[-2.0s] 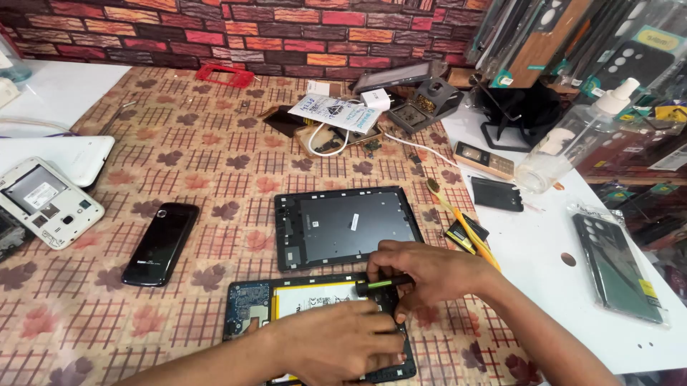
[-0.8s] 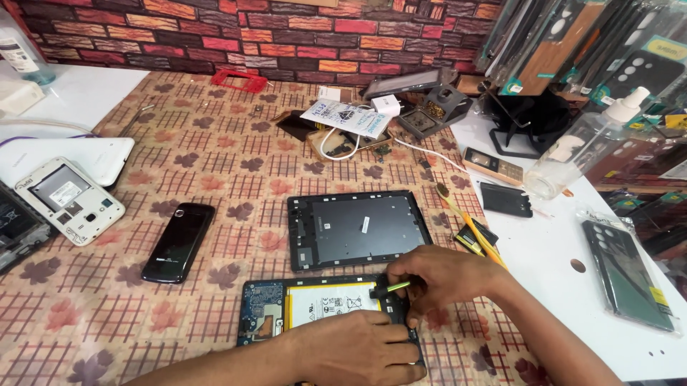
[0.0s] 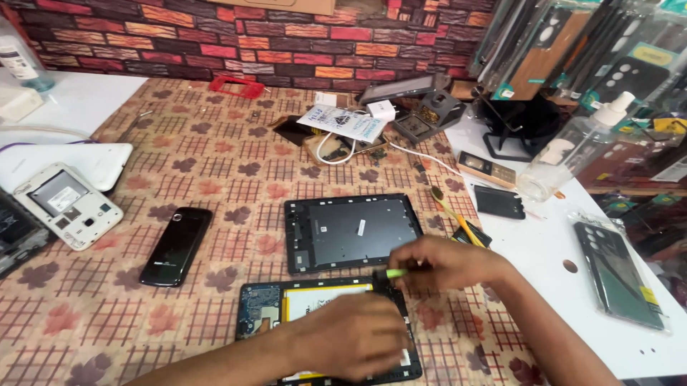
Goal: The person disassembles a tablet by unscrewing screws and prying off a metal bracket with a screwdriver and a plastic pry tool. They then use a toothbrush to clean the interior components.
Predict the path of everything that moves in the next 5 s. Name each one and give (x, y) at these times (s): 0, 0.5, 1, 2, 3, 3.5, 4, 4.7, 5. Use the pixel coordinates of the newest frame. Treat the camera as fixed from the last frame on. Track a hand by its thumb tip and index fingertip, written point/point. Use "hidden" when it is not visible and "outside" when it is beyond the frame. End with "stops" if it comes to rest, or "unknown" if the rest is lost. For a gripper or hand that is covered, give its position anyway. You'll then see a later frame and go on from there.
black and green precision screwdriver: (400, 272) (413, 205) (400, 204) (373, 221) (397, 219) (389, 230) (389, 231) (393, 224) (401, 222)
left hand: (398, 361)/(394, 351) (347, 248)/(361, 241) (374, 352)/(385, 337) (321, 214)/(341, 223) (350, 252)/(348, 258) (367, 319)/(371, 311) (361, 282)/(366, 277) stops
right hand: (399, 291)/(395, 289) (404, 214)/(428, 161) (392, 218)/(414, 165) (371, 239)/(395, 188) (397, 224)/(404, 183) (391, 234)/(399, 191) (393, 236)/(398, 193) (390, 237)/(409, 182) (399, 235)/(421, 178)

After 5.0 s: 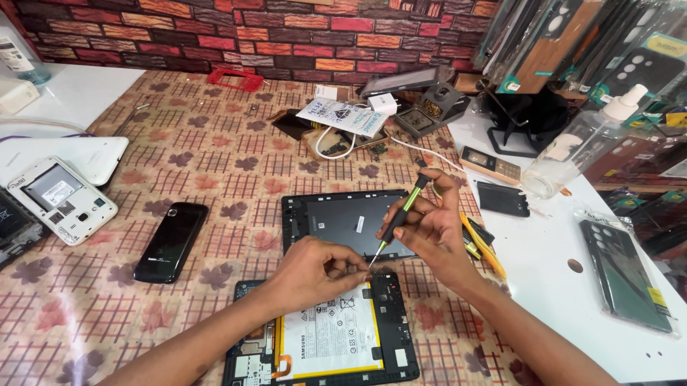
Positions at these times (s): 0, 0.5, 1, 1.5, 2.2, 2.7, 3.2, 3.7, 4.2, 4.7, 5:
black and green precision screwdriver: (398, 218) (395, 220) (402, 223) (389, 234) (391, 239) (393, 238) (389, 238) (386, 243) (387, 239) stops
left hand: (361, 279)/(359, 272) (360, 281)/(359, 274) (362, 287)/(354, 278) (362, 317)/(371, 308) stops
right hand: (396, 232)/(420, 173) (392, 235)/(417, 177) (399, 239)/(416, 181) (387, 254)/(392, 202) (379, 256)/(394, 213) (390, 239)/(408, 212) (393, 252)/(378, 235) (394, 253)/(404, 220) (387, 259)/(390, 220) (386, 255)/(401, 211) (387, 258)/(398, 209)

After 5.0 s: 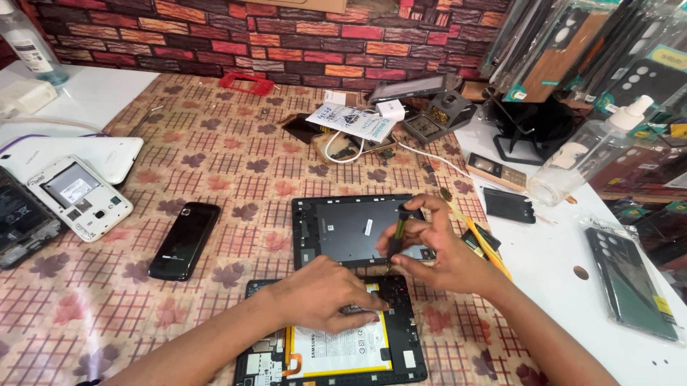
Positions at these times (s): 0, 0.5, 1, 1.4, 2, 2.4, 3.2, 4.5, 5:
black and green precision screwdriver: (396, 240) (385, 228) (385, 226) (406, 230) (416, 257) (407, 266) (405, 266) (410, 277) (420, 296)
left hand: (372, 319)/(381, 313) (342, 218)/(342, 221) (340, 214)/(342, 219) (366, 279)/(370, 280) (376, 334)/(392, 329) (376, 332)/(392, 329) (387, 345)/(400, 326) (378, 335)/(389, 325) (376, 337)/(388, 325)
right hand: (397, 261)/(408, 213) (381, 244)/(410, 207) (383, 242)/(413, 205) (407, 242)/(414, 181) (419, 272)/(418, 215) (412, 276)/(409, 217) (412, 276)/(408, 217) (416, 299)/(415, 241) (415, 318)/(436, 277)

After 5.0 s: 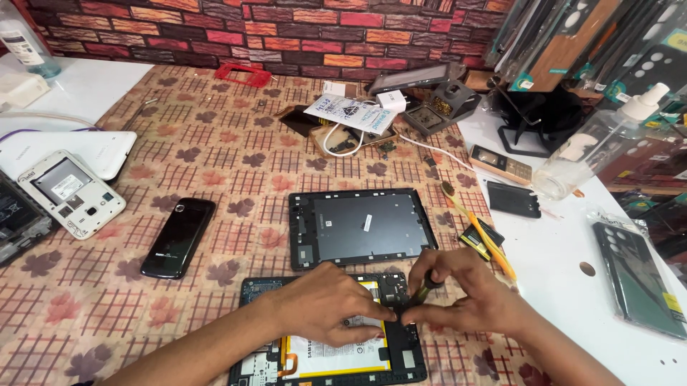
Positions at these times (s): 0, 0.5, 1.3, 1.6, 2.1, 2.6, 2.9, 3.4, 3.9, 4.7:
black and green precision screwdriver: (420, 294) (413, 291) (403, 290) (416, 279) (416, 292) (376, 226) (337, 214) (330, 216) stops
left hand: (375, 335)/(387, 323) (373, 333)/(383, 322) (371, 333)/(381, 324) (375, 335)/(387, 324) (372, 334)/(384, 324) (385, 367)/(395, 331) (387, 369)/(394, 334) (382, 365)/(395, 340) stops
right hand: (414, 315)/(436, 274) (424, 306)/(437, 277) (417, 307)/(425, 284) (408, 299)/(430, 252) (435, 294)/(448, 279) (384, 215)/(399, 182) (343, 202)/(361, 173) (333, 208)/(352, 176) stops

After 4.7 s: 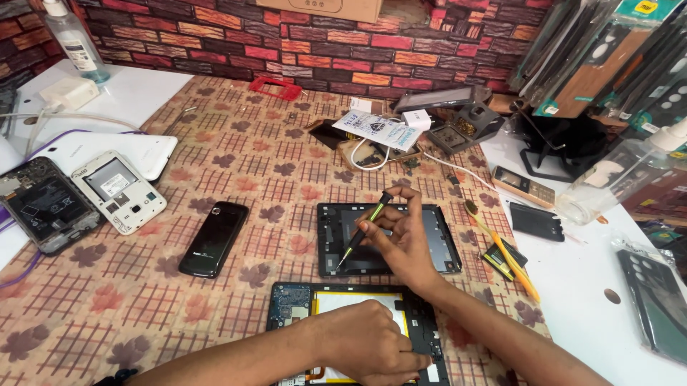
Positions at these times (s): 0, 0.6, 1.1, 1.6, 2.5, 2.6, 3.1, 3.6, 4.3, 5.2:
black and green precision screwdriver: (363, 231) (436, 250) (418, 322) (414, 322) (414, 327) (416, 330) (416, 322) (426, 326) (418, 334) (434, 364)
left hand: (405, 381)/(421, 361) (402, 359)/(386, 352) (394, 358)/(405, 365) (392, 360)/(396, 364) (393, 367)/(392, 361) (396, 372)/(394, 363) outside outside/(419, 385) outside/(400, 382) outside/(391, 376)
right hand: (366, 225)/(388, 195) (427, 230)/(439, 197) (406, 325)/(408, 269) (406, 329)/(406, 276) (410, 343)/(409, 285) (415, 350)/(413, 289) (413, 337)/(416, 282) (426, 351)/(426, 288) (419, 355)/(416, 298) outside/(463, 357)

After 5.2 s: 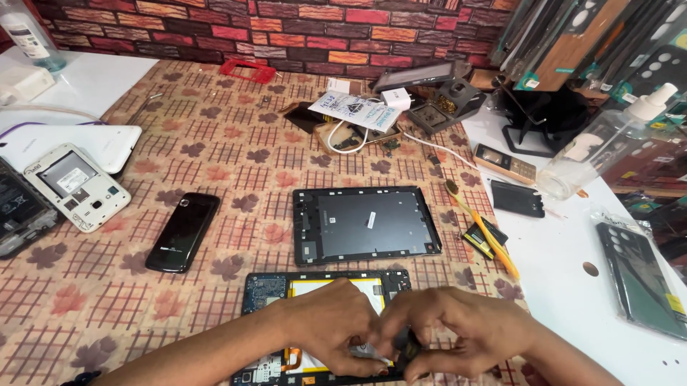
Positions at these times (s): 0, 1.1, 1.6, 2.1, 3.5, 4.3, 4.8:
black and green precision screwdriver: (405, 345) (406, 356) (398, 273) (342, 205) (407, 291) (402, 312) (400, 312)
left hand: (373, 372)/(370, 358) (369, 369)/(377, 363) (375, 373)/(387, 365) (372, 369)/(391, 363) (375, 368)/(398, 361) stops
right hand: (417, 377)/(433, 337) (422, 376)/(425, 342) (405, 290)/(408, 231) (346, 209)/(358, 164) (413, 307)/(384, 243) (409, 324)/(380, 265) (407, 326)/(380, 267)

